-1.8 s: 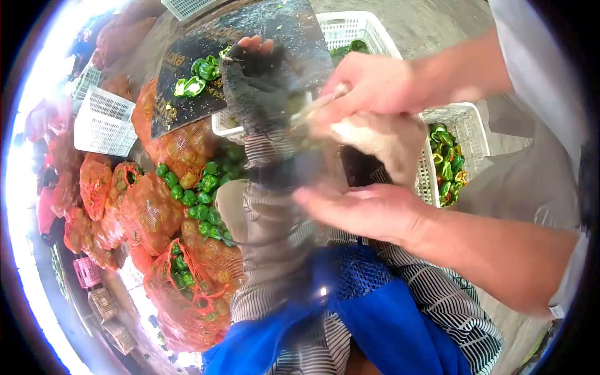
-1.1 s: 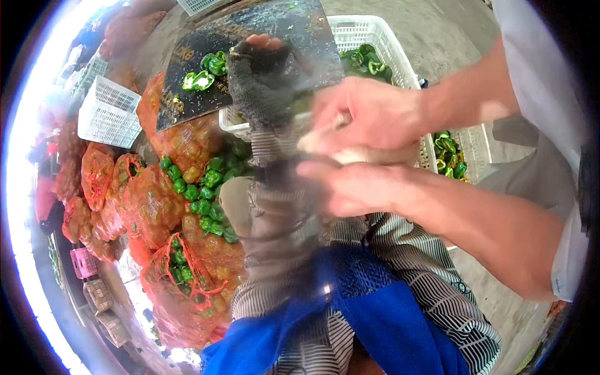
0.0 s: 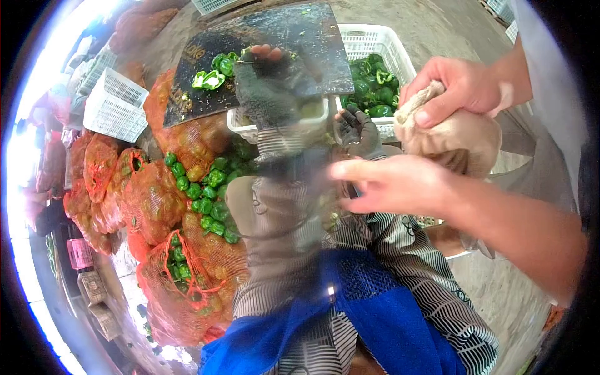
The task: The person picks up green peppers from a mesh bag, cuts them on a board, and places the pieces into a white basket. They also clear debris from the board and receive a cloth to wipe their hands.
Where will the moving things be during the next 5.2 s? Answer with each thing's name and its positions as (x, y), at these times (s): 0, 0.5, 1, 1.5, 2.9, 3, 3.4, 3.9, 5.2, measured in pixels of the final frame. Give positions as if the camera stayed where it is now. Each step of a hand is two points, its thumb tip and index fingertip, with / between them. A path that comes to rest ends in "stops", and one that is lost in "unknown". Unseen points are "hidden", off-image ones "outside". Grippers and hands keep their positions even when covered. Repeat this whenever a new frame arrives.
green pepper piece: (247, 53) (247, 53) (247, 53) (247, 53) (247, 53) (247, 53) (247, 53) (247, 53) (297, 71)
left hand: (245, 63)/(266, 51) (248, 87)/(249, 89) (241, 108)/(245, 111) (233, 118)/(238, 115) (241, 111)/(244, 112) (241, 115)/(244, 116) (246, 117)/(248, 116) (251, 84)/(246, 82) (298, 63)/(298, 59)
right hand: (392, 116)/(383, 123) (335, 102)/(327, 105) (327, 91)/(320, 93) (330, 91)/(324, 92) (347, 82)/(341, 80) (347, 86)/(342, 84) (346, 82)/(339, 81) (326, 70)/(324, 69) (290, 63)/(291, 59)

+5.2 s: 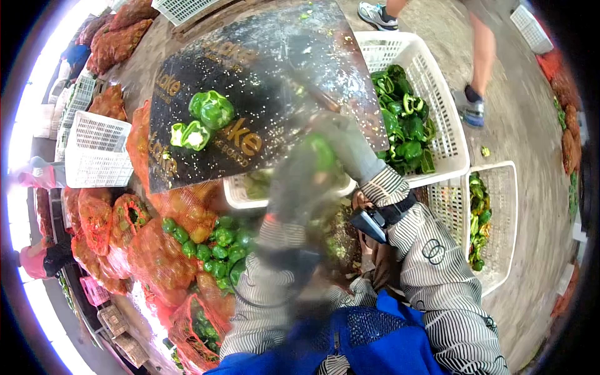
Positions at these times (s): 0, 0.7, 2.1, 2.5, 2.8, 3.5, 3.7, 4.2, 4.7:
green pepper piece: (321, 154) (307, 169) (380, 99) hidden hidden hidden hidden hidden hidden
green pepper piece: (195, 137) (195, 137) (195, 137) (192, 132) (250, 142) (323, 150) (328, 139) (346, 131) (401, 99)
left hand: (326, 159)/(322, 141) (321, 187)/(310, 168) (284, 150)/(281, 138) (199, 146)/(196, 130) (266, 150)/(257, 128) (319, 156)/(314, 143) (319, 159)/(315, 142) (317, 171)/(318, 158) (235, 120)/(226, 104)
right hand: (309, 145)/(307, 125) (296, 142)/(295, 141) (401, 77)/(402, 67) (370, 91)/(372, 75) (296, 114)/(297, 105) (308, 140)/(300, 125) (318, 117)/(308, 109) (326, 121)/(322, 100) (411, 72)/(415, 67)

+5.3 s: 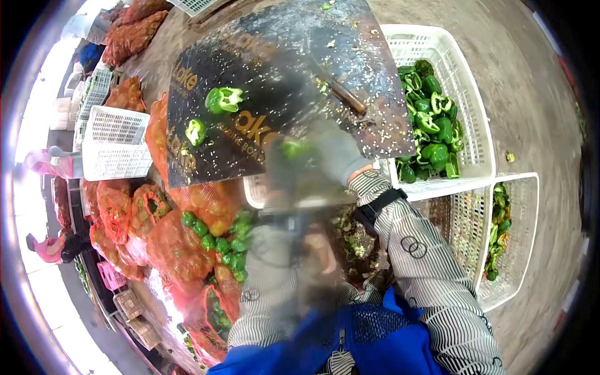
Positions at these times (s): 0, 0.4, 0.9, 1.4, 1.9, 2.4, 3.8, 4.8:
green pepper piece: (292, 149) (270, 155) (287, 157) (288, 177) (293, 176) (290, 186) (408, 100) hidden
green pepper piece: hidden (280, 148) (335, 137) (335, 137) (335, 137) (335, 137) (335, 137) (362, 126)
left hand: (306, 155)/(290, 137) (273, 160)/(257, 139) (292, 168)/(272, 135) (303, 186)/(294, 154) (283, 165)/(287, 153) (259, 158)/(269, 148) (337, 151)/(332, 136) (383, 148)/(373, 119)
right hand: (319, 148)/(312, 134) (317, 133)/(306, 116) (296, 180)/(284, 150) (299, 206)/(297, 180) (291, 202)/(289, 185) (292, 213)/(282, 182) (400, 135)/(409, 122) (391, 143)/(390, 120)

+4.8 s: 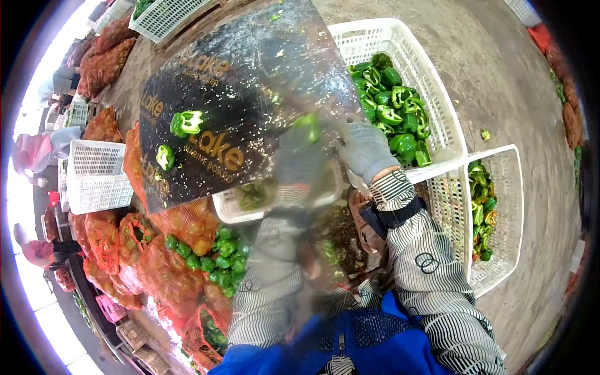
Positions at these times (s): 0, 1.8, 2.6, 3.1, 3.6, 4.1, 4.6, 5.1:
green pepper piece: (165, 157) (165, 157) (165, 157) (165, 157) (165, 157) (163, 155) (252, 163) (287, 186)
green pepper piece: (307, 128) (359, 106) hidden hidden hidden hidden hidden hidden
green pepper piece: (191, 122) (191, 122) (286, 164) (290, 176) (301, 150) (363, 88) hidden hidden
left hand: (332, 147)/(317, 120) (196, 132)/(188, 125) (277, 167)/(279, 156) (275, 185)/(278, 174) (275, 185)/(267, 160) (168, 158)/(159, 152) (250, 166)/(245, 151) (290, 199)/(287, 177)
right hand: (338, 140)/(336, 118) (372, 66)/(380, 56) (270, 135)/(270, 131) (262, 175)/(255, 149) (272, 127)/(279, 116) (356, 79)/(360, 66) (267, 136)/(272, 128) (275, 180)/(268, 165)

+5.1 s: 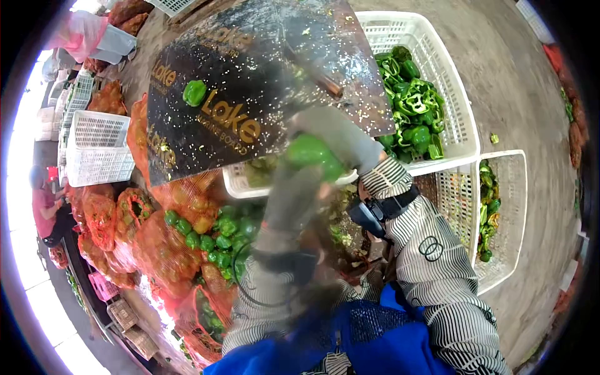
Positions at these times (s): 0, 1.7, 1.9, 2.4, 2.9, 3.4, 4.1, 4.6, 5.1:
green pepper piece: (314, 157) (419, 80) hidden hidden hidden hidden hidden hidden hidden
green pepper piece: (194, 93) (194, 93) (196, 88) (227, 96) (273, 137) (292, 154) (269, 161) (270, 147) (253, 165)
left hand: (321, 168)/(317, 146) (236, 116)/(216, 98) (201, 89)/(183, 82) (228, 97)/(237, 93) (293, 130)/(285, 118) (300, 149)/(299, 137) (261, 155)/(280, 137) (281, 155)/(261, 119) (231, 168)/(249, 132)
right hand: (303, 148)/(297, 132) (431, 56)/(434, 52) (407, 67)/(409, 57) (328, 96)/(324, 78) (295, 140)/(286, 118) (302, 157)/(300, 131) (286, 157)/(280, 149) (280, 154)/(278, 141) (286, 175)/(282, 159)

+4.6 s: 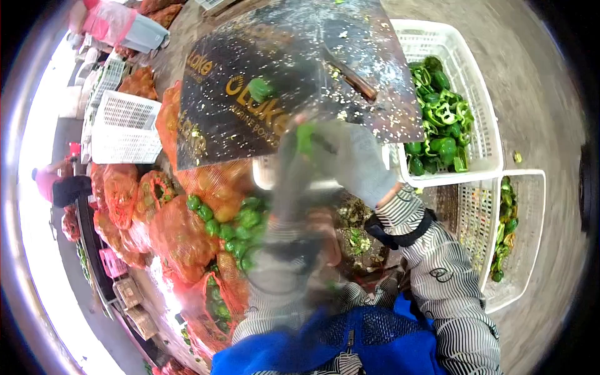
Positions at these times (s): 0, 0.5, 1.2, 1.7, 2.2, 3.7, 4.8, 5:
green pepper piece: (306, 140) (287, 156) (324, 146) (375, 166) hidden hidden hidden hidden
green pepper piece: (260, 90) (260, 90) (260, 90) (260, 90) (260, 90) (266, 94) (313, 196) (293, 194)
left hand: (319, 146)/(300, 111) (269, 154)/(288, 122) (296, 148)/(283, 121) (348, 160)/(346, 151) (383, 160)/(373, 149) (271, 91)/(261, 80) (311, 183)/(314, 163) (272, 174)/(292, 161)
right hand: (316, 146)/(315, 134) (320, 166)/(318, 151) (332, 156)/(327, 146) (382, 125)/(380, 129) (420, 119)/(418, 111) (433, 96)/(443, 76) (317, 176)/(312, 164) (313, 171)/(307, 166)

